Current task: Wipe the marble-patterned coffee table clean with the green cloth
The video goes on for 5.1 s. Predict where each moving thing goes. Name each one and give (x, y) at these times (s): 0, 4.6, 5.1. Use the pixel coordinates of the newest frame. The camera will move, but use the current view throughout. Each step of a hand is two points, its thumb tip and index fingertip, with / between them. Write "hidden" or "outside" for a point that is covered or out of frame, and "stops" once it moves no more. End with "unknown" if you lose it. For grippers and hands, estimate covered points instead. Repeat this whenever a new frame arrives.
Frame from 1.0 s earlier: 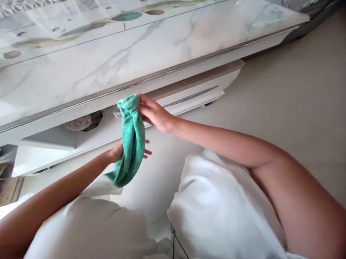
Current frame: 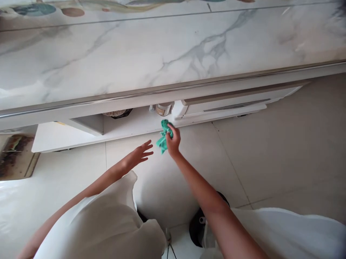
green cloth: (164, 136) (46, 104) outside
right hand: (166, 132)/(164, 124) (36, 133)/(56, 132) outside

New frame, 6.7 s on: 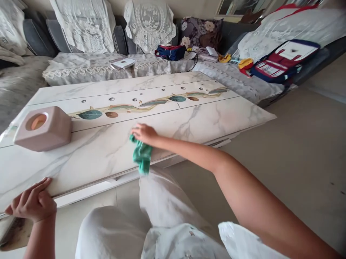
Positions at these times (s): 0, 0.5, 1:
green cloth: (142, 153) (191, 104) (153, 116)
right hand: (136, 134)/(134, 134) (192, 87)/(187, 94) (154, 121)/(150, 118)

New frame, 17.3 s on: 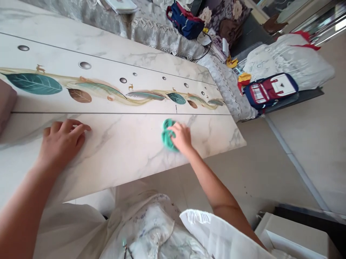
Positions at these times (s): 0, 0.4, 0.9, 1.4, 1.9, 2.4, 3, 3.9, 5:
green cloth: (169, 135) (169, 140) (170, 147) (174, 155) (171, 152) (172, 152) (171, 152) (170, 152) (172, 157)
left hand: (82, 128)/(86, 128) (84, 128)/(84, 127) (139, 161)/(144, 162) (161, 183)/(161, 186) (160, 182)/(160, 185) (161, 186)/(160, 186) (160, 184)/(160, 186) (160, 186)/(161, 187) (161, 183)/(160, 186)
right hand: (169, 134)/(166, 132) (172, 123)/(170, 121) (172, 137)/(170, 136) (172, 134)/(169, 136) (172, 132)/(169, 133) (172, 132)/(168, 133) (171, 133)/(168, 134) (170, 133)/(167, 134) (170, 138)/(168, 137)

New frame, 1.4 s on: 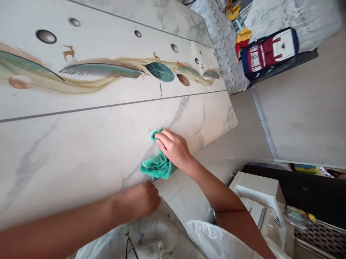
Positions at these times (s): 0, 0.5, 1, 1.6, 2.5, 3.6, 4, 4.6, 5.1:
right hand: (155, 132)/(151, 134) (156, 128)/(151, 129) (155, 128)/(150, 129) (154, 130)/(150, 130) (153, 132)/(149, 131) (153, 138)/(150, 136) (151, 127)/(149, 124) (151, 130)/(147, 130) (149, 131)/(145, 132)

